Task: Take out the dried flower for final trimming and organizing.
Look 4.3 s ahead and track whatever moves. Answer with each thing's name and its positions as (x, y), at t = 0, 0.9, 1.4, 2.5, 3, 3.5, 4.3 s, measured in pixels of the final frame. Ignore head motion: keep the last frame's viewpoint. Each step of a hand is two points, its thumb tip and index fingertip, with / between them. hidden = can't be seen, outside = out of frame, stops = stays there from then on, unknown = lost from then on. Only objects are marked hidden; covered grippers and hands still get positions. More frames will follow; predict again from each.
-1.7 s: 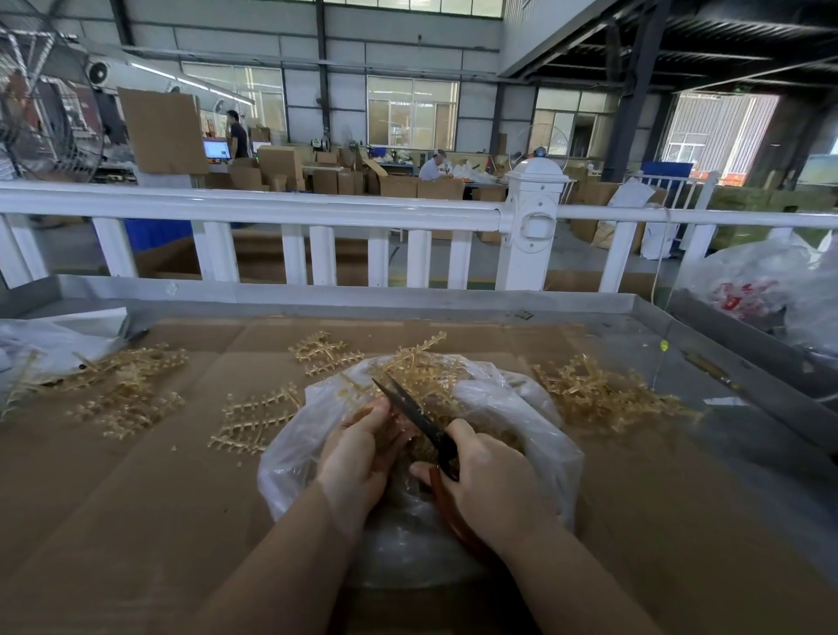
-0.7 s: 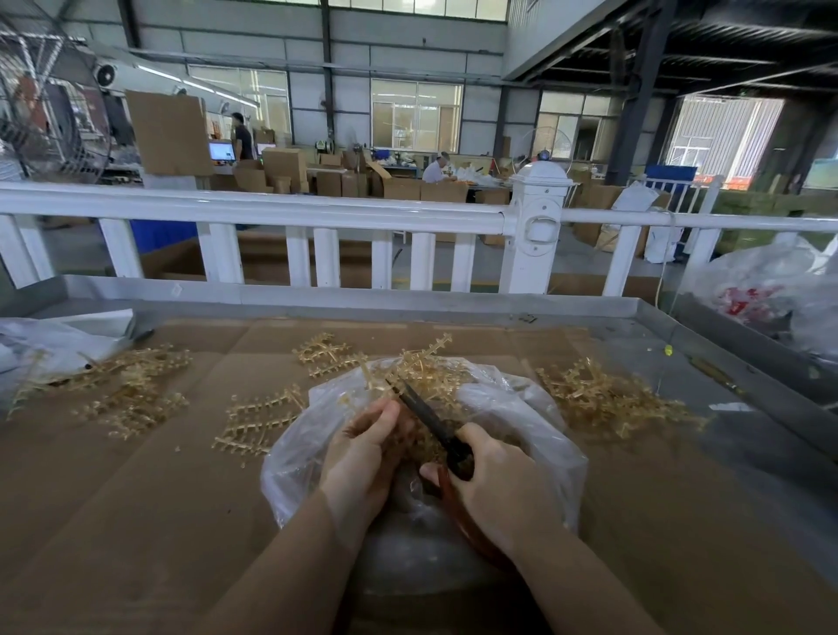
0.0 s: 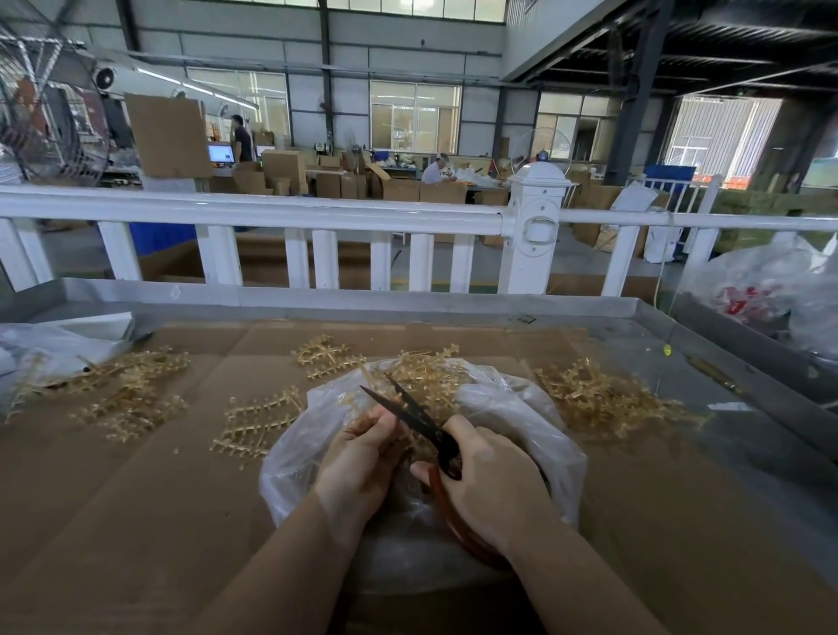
golden dried flower sprig: (390, 412) (387, 411) (391, 414) (400, 417) (402, 423) (399, 417) (405, 421)
right hand: (410, 458)/(436, 442) (396, 443)/(423, 440) (403, 446)/(430, 433) (410, 445)/(431, 443) (411, 440)/(437, 431) (421, 457)/(437, 435) (423, 466)/(445, 432)

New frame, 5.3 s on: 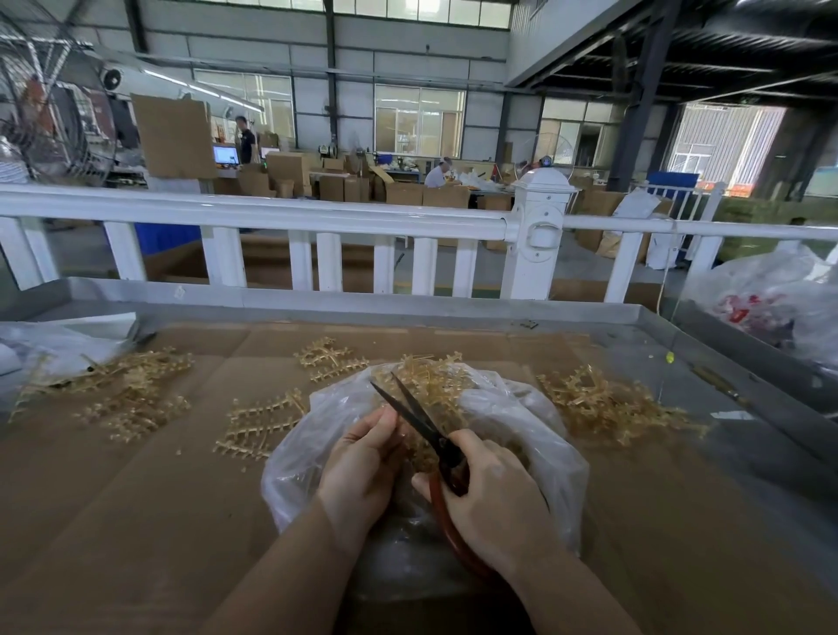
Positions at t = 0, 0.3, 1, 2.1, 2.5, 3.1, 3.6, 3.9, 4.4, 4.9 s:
red-handled scissors: (446, 453) (446, 455) (441, 451) (458, 451) (455, 451) (449, 457) (448, 453) (452, 429) (444, 447) (446, 448)
left hand: (398, 415)/(413, 407) (393, 419)/(399, 402) (402, 421)/(413, 414) (400, 418)/(395, 409) (406, 428)/(389, 406) (404, 431)/(388, 400) (405, 436)/(389, 410) (418, 459)/(421, 398) (398, 415)/(426, 419) (391, 412)/(406, 406)
right hand: (411, 469)/(433, 437) (414, 468)/(437, 435) (405, 461)/(432, 448) (421, 453)/(447, 447) (417, 461)/(448, 454) (411, 469)/(441, 458) (412, 460)/(437, 450) (424, 434)/(439, 419) (426, 461)/(437, 431) (424, 467)/(440, 443)

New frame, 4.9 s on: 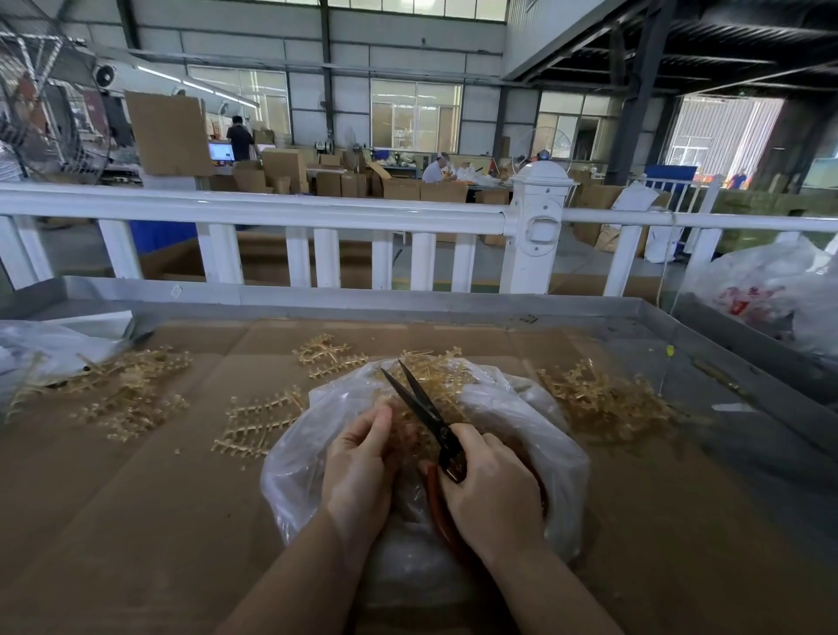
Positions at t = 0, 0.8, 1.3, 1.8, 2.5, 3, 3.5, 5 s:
red-handled scissors: (448, 444) (449, 443) (438, 448) (435, 451) (433, 448) (432, 446) (433, 446) (485, 364)
golden dried flower sprig: (402, 423) (399, 424) (395, 427) (384, 431) (392, 430) (393, 434) (394, 432) hidden
left hand: (392, 408)/(407, 402) (390, 409)/(401, 405) (383, 408)/(392, 409) (372, 406)/(380, 406) (384, 408)/(402, 402) (388, 419)/(404, 410) (390, 417)/(403, 406) (421, 372)/(406, 360)
right hand: (426, 464)/(442, 439) (423, 453)/(440, 424) (407, 474)/(431, 439) (405, 472)/(425, 433) (401, 459)/(426, 439) (399, 455)/(425, 438) (399, 451)/(425, 439) (464, 378)/(461, 363)

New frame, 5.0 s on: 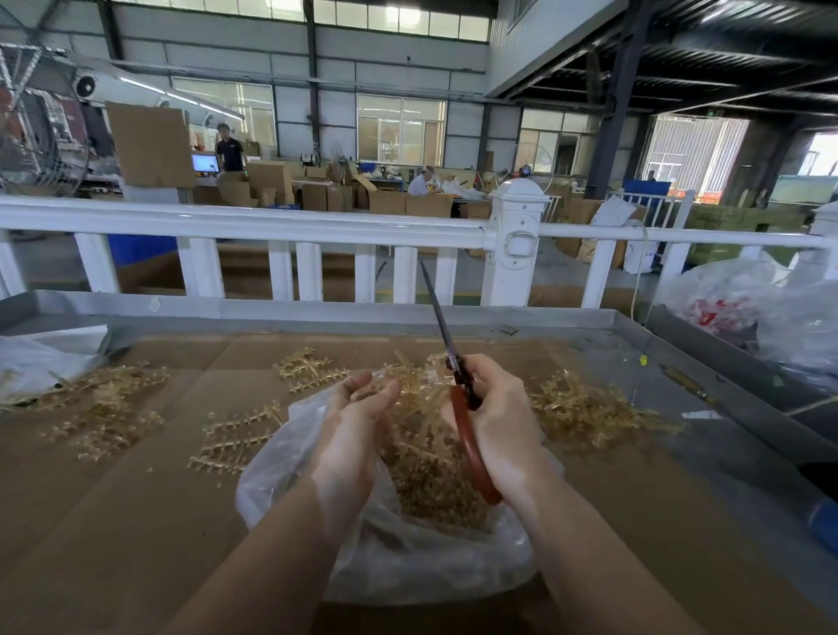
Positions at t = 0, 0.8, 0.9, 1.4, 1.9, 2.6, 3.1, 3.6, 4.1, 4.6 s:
red-handled scissors: (460, 377) (492, 388) (494, 388) (467, 402) (516, 385) (476, 400) (452, 410) (451, 417) (440, 436) (424, 445)
golden dried flower sprig: (426, 386) (444, 431) (444, 432) (434, 410) (423, 405) (427, 426) (422, 429) (413, 428) (355, 392) (345, 398)
left hand: (398, 385)/(385, 373) (437, 433)/(425, 411) (437, 431)/(437, 419) (436, 440)/(425, 426) (408, 423)/(416, 416) (429, 394)/(436, 408) (434, 435)/(438, 431) (426, 426)/(422, 431) (382, 412)/(374, 399) (371, 402)/(369, 392)
right hand: (440, 391)/(436, 376) (453, 404)/(464, 376) (454, 405)/(465, 380) (432, 426)/(443, 402) (470, 391)/(488, 369) (434, 423)/(449, 396) (421, 439)/(425, 412) (417, 434)/(427, 412) (407, 439)/(424, 441) (390, 452)/(416, 449)

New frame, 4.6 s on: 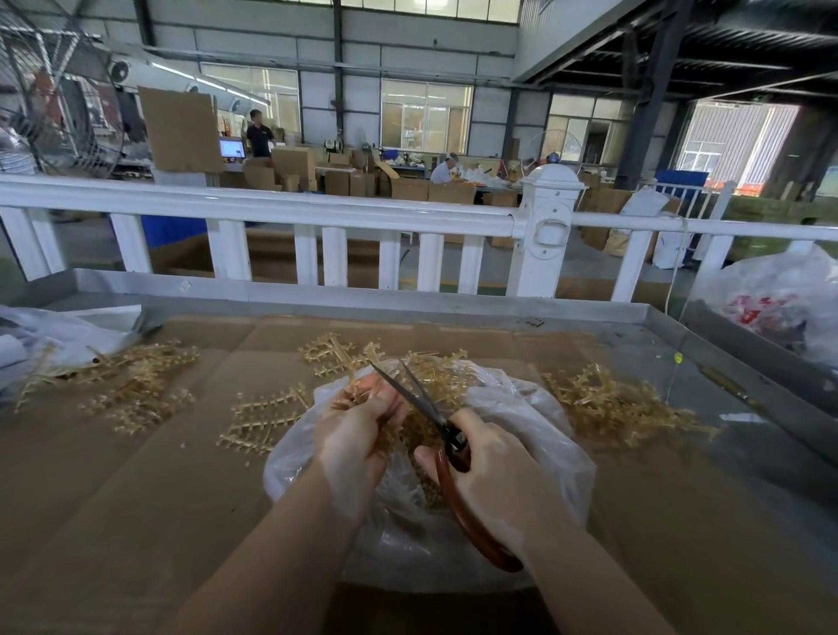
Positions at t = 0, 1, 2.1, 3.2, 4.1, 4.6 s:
golden dried flower sprig: (371, 385) (376, 388) (383, 389) (402, 404) (396, 415) (397, 421)
left hand: (396, 390)/(394, 380) (396, 407)/(396, 394) (404, 404)/(401, 389) (430, 422)/(427, 409) (411, 430)/(413, 409) (414, 433)/(411, 415)
right hand: (416, 441)/(442, 439) (420, 452)/(438, 439) (418, 442)/(443, 442) (420, 435)/(445, 448) (426, 458)/(447, 436) (437, 470)/(455, 435)

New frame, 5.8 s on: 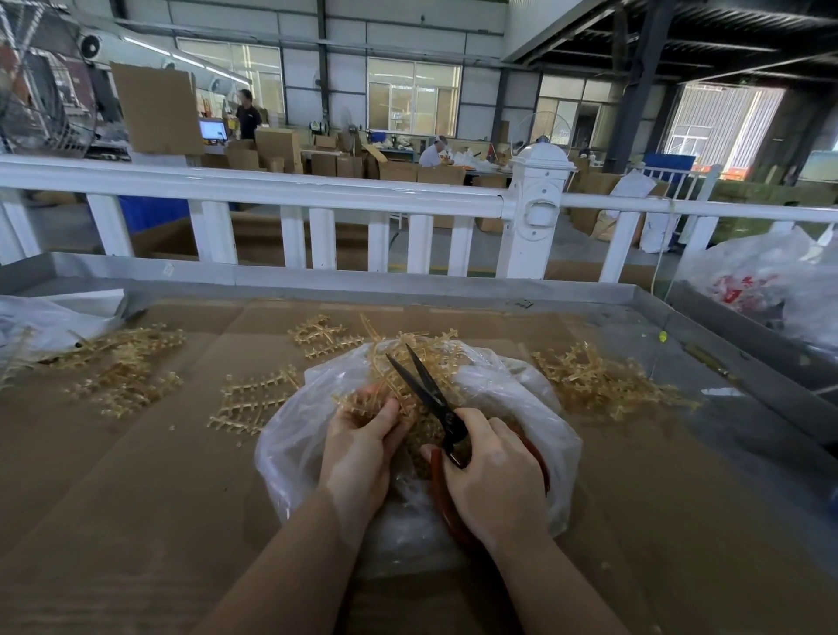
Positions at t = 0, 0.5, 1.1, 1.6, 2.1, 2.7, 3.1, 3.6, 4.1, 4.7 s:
red-handled scissors: (452, 426) (452, 426) (452, 426) (449, 433) (444, 433) (449, 432) (449, 433) (436, 435) stops
left hand: (395, 400)/(388, 385) (396, 401)/(391, 388) (396, 400)/(393, 385) (399, 401)/(396, 386) (396, 408)/(397, 394) (403, 404)/(405, 388) (390, 385)/(397, 378) (389, 399)/(399, 388) (392, 393)/(394, 381) (394, 396)/(401, 386)
right hand: (426, 442)/(449, 409) (429, 443)/(448, 409) (427, 447)/(446, 414) (416, 444)/(437, 413) (412, 445)/(431, 422) (413, 440)/(436, 425) (411, 443)/(439, 437) (405, 446)/(428, 424) (403, 442)/(434, 440) (404, 436)/(427, 426)

